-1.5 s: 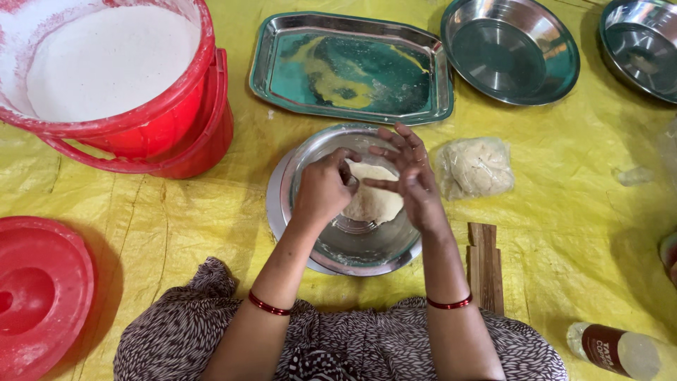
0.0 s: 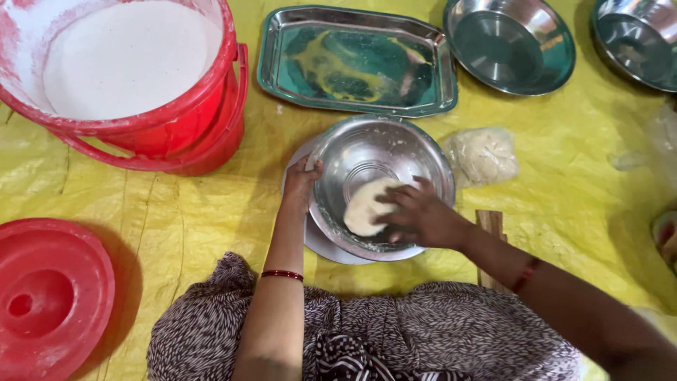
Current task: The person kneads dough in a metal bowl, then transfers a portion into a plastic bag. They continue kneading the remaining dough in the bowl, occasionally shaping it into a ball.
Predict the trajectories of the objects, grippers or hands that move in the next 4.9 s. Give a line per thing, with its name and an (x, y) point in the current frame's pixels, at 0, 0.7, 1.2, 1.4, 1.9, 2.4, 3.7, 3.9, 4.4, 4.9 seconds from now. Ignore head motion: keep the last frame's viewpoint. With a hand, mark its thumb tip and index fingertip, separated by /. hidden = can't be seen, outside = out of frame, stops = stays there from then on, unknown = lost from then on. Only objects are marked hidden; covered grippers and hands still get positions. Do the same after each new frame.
lump of pale dough: (371, 206) (375, 173) (382, 216) (366, 213) (401, 180) (371, 185) (378, 212) (360, 208) (377, 189) (374, 192)
left hand: (326, 163)/(324, 148) (330, 161)/(327, 151) (336, 169)/(332, 149) (335, 164)/(335, 150) (335, 164)/(327, 152) (340, 162)/(327, 158) (334, 170)/(327, 154) stops
right hand: (395, 243)/(381, 219) (360, 163)/(373, 148) (397, 246)/(374, 213) (383, 242)/(353, 232) (389, 180)/(405, 164) (387, 226)/(384, 206) (393, 233)/(364, 184) (363, 221)/(352, 189) (400, 221)/(392, 170) (365, 161)/(389, 118)

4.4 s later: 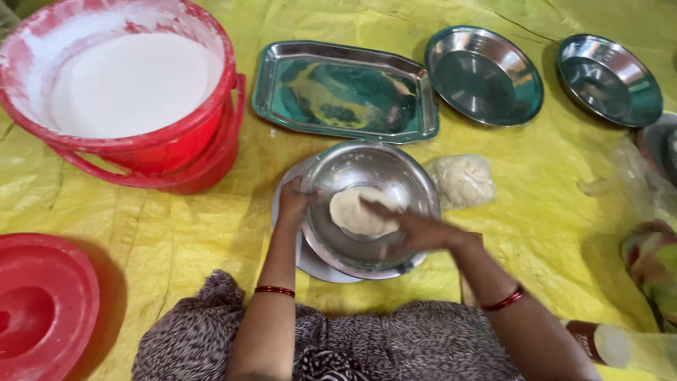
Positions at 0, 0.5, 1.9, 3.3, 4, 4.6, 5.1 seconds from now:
steel mixing bowl: (369, 210) (367, 207) (371, 210) (373, 205) (383, 193) (382, 200) (382, 200)
lump of pale dough: (363, 211) (361, 214) (349, 226) (360, 224) (374, 217) stops
left hand: (324, 190)/(316, 174) (322, 190)/(315, 177) (323, 188)/(319, 171) (321, 177)/(312, 164) (332, 197)/(295, 185) (451, 263)/(447, 268) (365, 353)/(360, 350)
right hand: (385, 242)/(377, 193) (352, 184)/(375, 145) (343, 248)/(335, 208) (369, 199)/(382, 178) (668, 374)/outside (505, 338)/(501, 330) outside

